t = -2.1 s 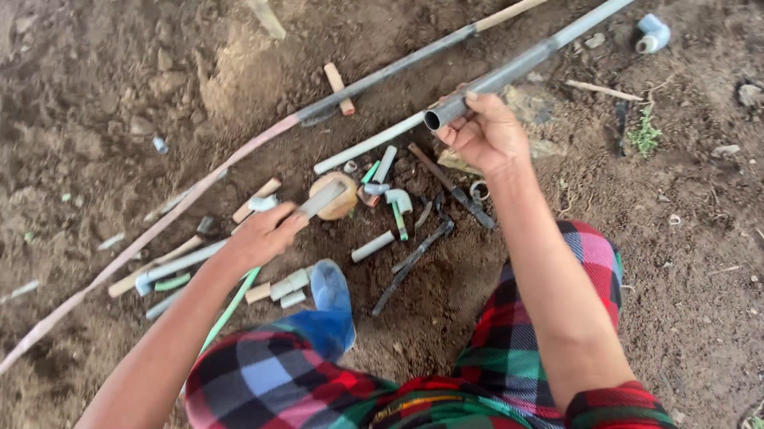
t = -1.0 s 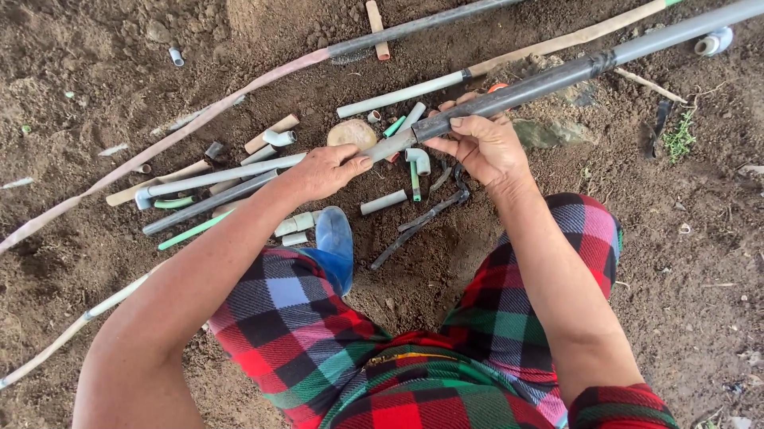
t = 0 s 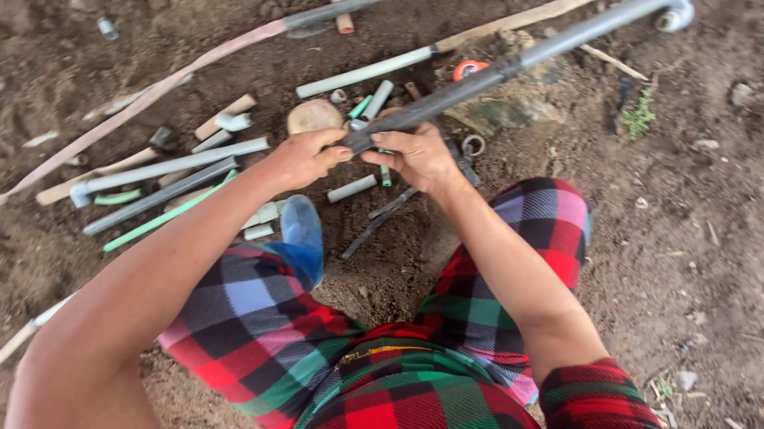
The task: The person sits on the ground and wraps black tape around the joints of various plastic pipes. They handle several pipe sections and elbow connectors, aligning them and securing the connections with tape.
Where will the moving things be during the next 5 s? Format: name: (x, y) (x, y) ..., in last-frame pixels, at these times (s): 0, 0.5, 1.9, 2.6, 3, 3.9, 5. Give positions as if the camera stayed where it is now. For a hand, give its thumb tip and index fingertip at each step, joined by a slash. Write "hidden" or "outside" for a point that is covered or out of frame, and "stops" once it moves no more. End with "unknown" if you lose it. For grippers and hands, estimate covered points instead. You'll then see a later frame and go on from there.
long gray plastic pipe: (506, 70) (513, 81) (470, 79) stops
beige hose with gray pipe end: (54, 312) (249, 218) (264, 207) stops
black rubber tape strip: (381, 219) (381, 219) (381, 219) (387, 208) (414, 181) (387, 175) (393, 156)
left hand: (351, 151)/(346, 137) (378, 160)/(373, 149) (373, 160)/(360, 134) (372, 170)/(369, 165) (433, 192)/(418, 149) (388, 154)/(388, 153) (381, 138)/(386, 138)
right hand: (372, 136)/(378, 119) (391, 134)/(397, 142) (458, 161)/(460, 158) (417, 189)/(411, 190) (420, 174)/(422, 181) (436, 160)/(442, 161) (398, 166)/(398, 158)

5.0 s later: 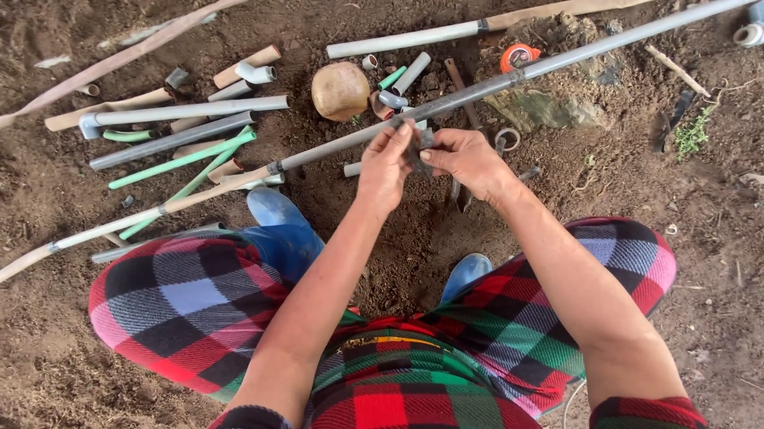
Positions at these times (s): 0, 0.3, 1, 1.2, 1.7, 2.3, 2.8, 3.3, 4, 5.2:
black rubber tape strip: (418, 148) (413, 132) (428, 135) (428, 148) (435, 137) (440, 112) (412, 124) (385, 120) (391, 140) (394, 124)
left hand: (408, 124)/(413, 124) (396, 115)/(394, 106) (434, 146)/(423, 145) (435, 151)/(420, 149) (434, 148)/(430, 140) (402, 182)/(398, 166) (420, 128)/(419, 119) (399, 128)/(406, 125) (399, 143)/(399, 144) (406, 137)/(410, 136)
right hand: (421, 158)/(422, 149) (435, 141)/(432, 135) (429, 145)/(433, 133) (434, 158)/(431, 140) (434, 133)/(436, 124) (450, 90)/(446, 90) (404, 116)/(398, 113) (388, 121)/(386, 117) (403, 127)/(396, 111) (396, 109)/(396, 112)

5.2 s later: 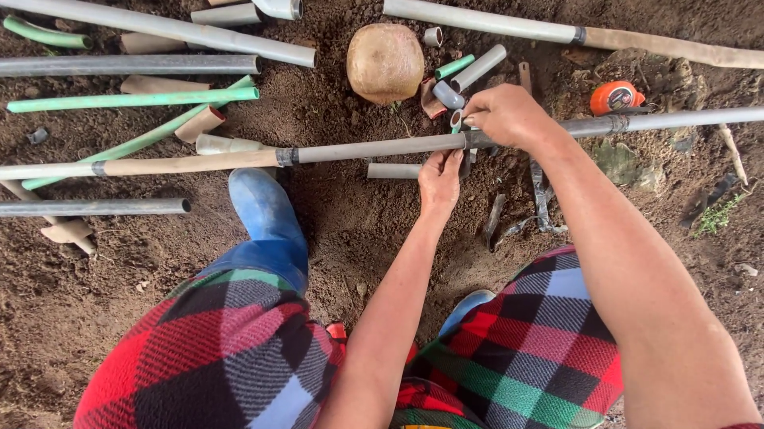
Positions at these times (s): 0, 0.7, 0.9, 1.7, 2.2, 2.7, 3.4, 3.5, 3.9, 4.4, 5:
black rubber tape strip: (469, 149) (468, 154) (463, 153) (473, 150) (470, 125) (455, 123) (451, 121) (447, 110) (449, 119) (433, 127) (456, 109)
left hand: (457, 152)/(462, 151) (463, 152)/(467, 154) (462, 157)/(466, 162) (460, 144)/(469, 149) (458, 116)/(463, 127) (428, 112)/(432, 122) (470, 138)/(458, 138) stops
right hand: (468, 122)/(463, 124) (476, 155)/(457, 147) (471, 156)/(452, 147) (465, 145)/(455, 149) (467, 140)/(463, 149) (454, 132)/(455, 136) (453, 95)/(456, 111) (453, 66)/(456, 82) (462, 108)/(445, 101) (432, 105)/(427, 109) (485, 93)/(487, 111)

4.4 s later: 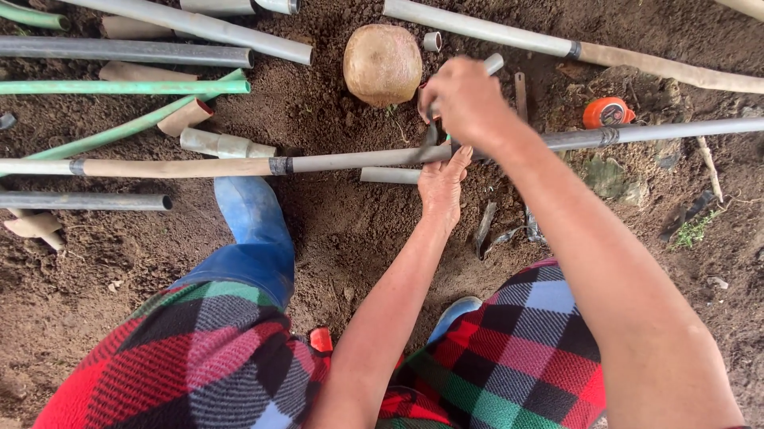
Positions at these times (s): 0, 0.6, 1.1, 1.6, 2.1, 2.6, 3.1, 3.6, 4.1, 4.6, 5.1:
beige hose with gray pipe end: (281, 166) (280, 165) (278, 165) (279, 165) (279, 162) (278, 160) (278, 160) (276, 152) (273, 145) stops
black rubber tape strip: (432, 135) (455, 117) (449, 112) (441, 107) (440, 113) (437, 116) (442, 121) (452, 148) (445, 165) (432, 170) (439, 193)
left hand: (468, 150)/(450, 143) (469, 148)/(452, 141) (470, 144)/(454, 138) (471, 139)/(437, 135) (469, 145)/(419, 125) (468, 146)/(428, 120) (439, 159)/(439, 160) (447, 166)/(440, 165) (434, 166)/(432, 160) (444, 172)/(423, 166) (450, 182)/(445, 190)
right hand: (434, 113)/(428, 116) (487, 103)/(488, 121) (458, 131)/(459, 137) (451, 134)/(455, 132) (453, 135)/(449, 138) (475, 163)/(452, 143) (464, 164)/(454, 144) (460, 161)/(452, 137) (461, 154)/(452, 133) stops

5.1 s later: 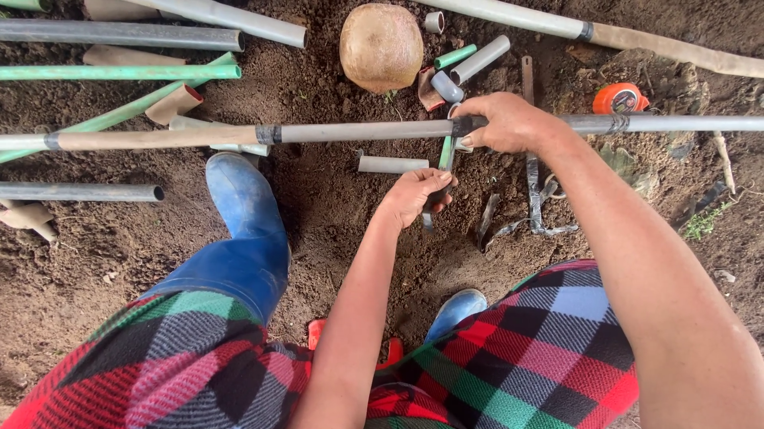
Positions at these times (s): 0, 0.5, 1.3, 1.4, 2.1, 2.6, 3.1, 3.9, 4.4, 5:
long gray plastic pipe: (620, 124) (615, 122) (620, 119) (621, 120) (621, 121) (624, 117) (607, 114) (621, 107) (617, 98) (616, 98)
black rubber tape strip: (442, 185) (443, 164) (461, 160) (461, 149) (453, 112) (463, 100) (443, 95) (449, 132) (447, 126) (450, 122)
left hand: (453, 174)/(448, 182) (459, 172)/(442, 168) (470, 144)/(471, 156) (469, 128)/(469, 138) (442, 85)/(442, 100) (444, 87)/(453, 105) (431, 127)/(422, 99) (446, 146)/(448, 152) (444, 138)/(452, 149) (450, 137)/(457, 153)
right hand: (464, 143)/(456, 119) (465, 138)/(458, 113) (467, 149)/(454, 124) (468, 150)/(448, 129) (466, 141)/(462, 118) (473, 136)/(458, 132) (453, 144)/(442, 116) (461, 128)/(448, 106) (457, 120)/(446, 100) (454, 123)/(446, 100)

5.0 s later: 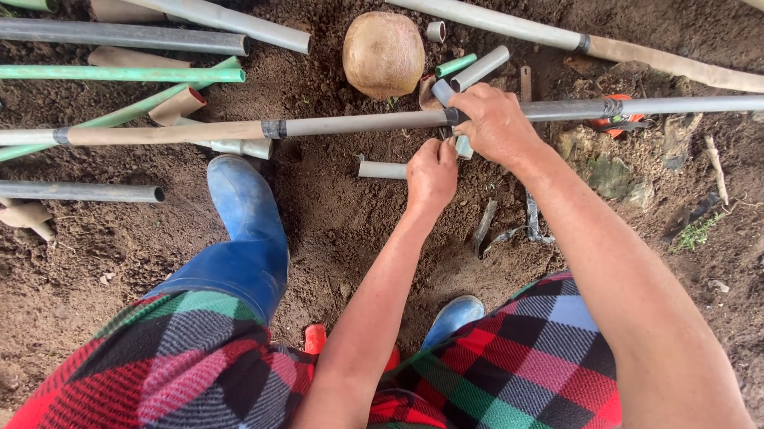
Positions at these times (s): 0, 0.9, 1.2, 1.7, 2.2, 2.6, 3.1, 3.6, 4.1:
beige hose with gray pipe end: (273, 129) (275, 140) (279, 153) (283, 154) (279, 148) (279, 146) (279, 152) stops
black rubber tape strip: (450, 129) (457, 127) (445, 106) (448, 111) (453, 117) (439, 103) (430, 110) (442, 132) (445, 141)
left hand: (449, 143)/(456, 159) (444, 110)/(452, 125) (419, 102)/(438, 116) (445, 158)/(432, 146) (441, 138)/(436, 134) (445, 131)/(437, 131) (450, 144)/(435, 134) (451, 138)/(420, 108) (451, 152)/(445, 155)
right hand: (453, 130)/(446, 107) (457, 136)/(452, 129) (445, 128)/(444, 129) (444, 126)/(443, 117) (456, 136)/(453, 129) (442, 128)/(438, 119) (437, 122)/(433, 112) (434, 121)/(435, 130) (436, 131)/(438, 130)

